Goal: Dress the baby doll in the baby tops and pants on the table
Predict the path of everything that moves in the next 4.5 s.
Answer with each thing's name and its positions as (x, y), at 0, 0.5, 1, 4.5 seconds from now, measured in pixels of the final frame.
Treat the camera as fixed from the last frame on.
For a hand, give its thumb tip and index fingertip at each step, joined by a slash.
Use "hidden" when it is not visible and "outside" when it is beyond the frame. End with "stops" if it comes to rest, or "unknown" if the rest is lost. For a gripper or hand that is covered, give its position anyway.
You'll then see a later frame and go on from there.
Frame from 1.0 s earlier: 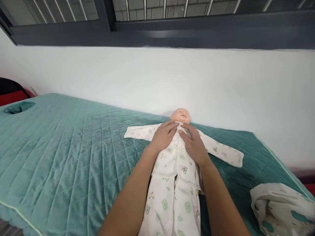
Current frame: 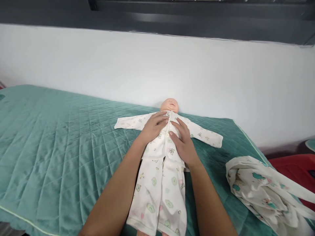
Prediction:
white printed baby top: (166, 136) (168, 137) (168, 136) (158, 134)
left hand: (168, 120)/(171, 120) (171, 122)/(173, 121) (168, 130)/(169, 134) (136, 119)/(137, 122)
right hand: (170, 132)/(171, 123) (171, 131)/(171, 123) (174, 136)/(172, 135) unknown

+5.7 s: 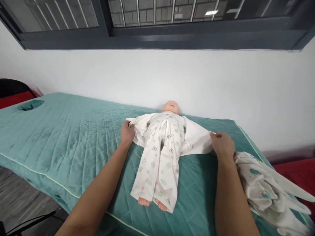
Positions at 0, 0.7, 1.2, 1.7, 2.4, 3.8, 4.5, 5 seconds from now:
white printed baby top: (183, 134) (185, 138) (183, 139) (145, 135) (146, 135) (195, 142) (194, 140) (193, 138)
baby doll: (166, 132) (166, 132) (165, 130) (169, 131) (175, 132) (169, 126) (167, 126) (162, 124)
left hand: (134, 124)/(134, 123) (146, 119)/(150, 115) (144, 119)/(147, 116) (146, 124)/(144, 118) (145, 121)/(144, 118) (193, 129)/(192, 127) (189, 128)/(191, 124) (181, 118)/(184, 115)

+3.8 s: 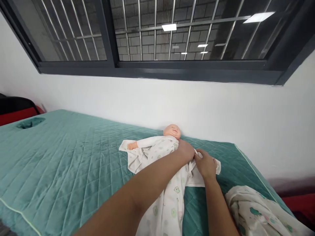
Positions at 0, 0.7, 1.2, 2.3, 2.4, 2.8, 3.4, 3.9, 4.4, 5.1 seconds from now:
white printed baby top: (194, 172) (193, 169) (191, 166) (190, 170) stops
white printed baby pants: (167, 197) (167, 197) (167, 197) (167, 197) (167, 197) (152, 199) (151, 205) (149, 216) (149, 220) (150, 223)
baby doll: (166, 149) (165, 150) (160, 148) (162, 157) stops
left hand: (192, 156)/(191, 152) (188, 154)/(189, 149) (179, 143)/(182, 139) (174, 146)/(175, 142) (163, 142)/(165, 138) (158, 144)/(157, 141) (159, 145)/(156, 150) (150, 152)/(147, 162) (143, 158)/(142, 164) (140, 183)/(138, 181)
right hand: (196, 153)/(195, 150) (200, 153)/(198, 153) (203, 152)/(204, 152) (192, 148)/(191, 144) (176, 147)/(176, 142) (162, 153)/(166, 141) (160, 156)/(164, 148) (161, 162)/(166, 166) (163, 191)/(169, 196) (168, 191)/(173, 190)

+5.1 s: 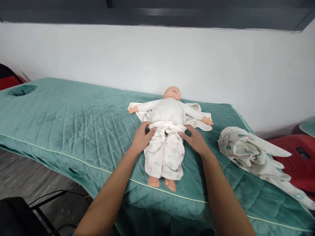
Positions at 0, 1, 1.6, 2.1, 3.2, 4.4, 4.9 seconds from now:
white printed baby pants: (165, 151) (169, 144) (167, 148) (168, 150) (166, 157) (166, 165) (166, 193)
left hand: (155, 127)/(153, 128) (161, 126)/(155, 134) (163, 133)/(159, 132) (162, 144)/(157, 148) (162, 176)/(158, 162) (160, 159)/(160, 149) (142, 186)/(149, 158)
right hand: (178, 131)/(181, 132) (179, 123)/(183, 125) (176, 138)/(183, 146) (177, 138)/(179, 138) (170, 172)/(179, 161) (178, 161)/(178, 155) (193, 156)/(199, 161)

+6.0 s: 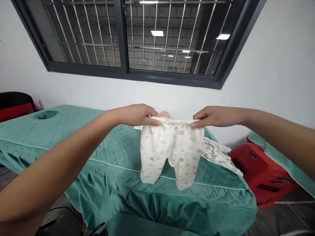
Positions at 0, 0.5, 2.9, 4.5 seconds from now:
white printed baby top: (138, 127) (138, 127) (138, 127) (155, 156)
white printed baby pants: (171, 149) (151, 118) (135, 140) (146, 144)
baby doll: (164, 115) (164, 115) (115, 116) (123, 120)
left hand: (161, 123)/(152, 124) (165, 102)/(160, 85) (115, 120)/(114, 118) (144, 151)/(141, 144)
right hand: (192, 125)/(200, 124) (160, 109)/(156, 99) unknown

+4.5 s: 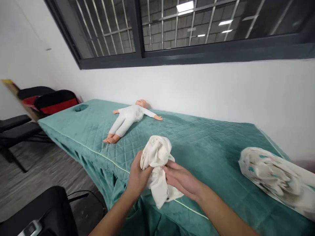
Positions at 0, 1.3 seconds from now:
right hand: (164, 166)/(156, 158) (194, 149)/(194, 147)

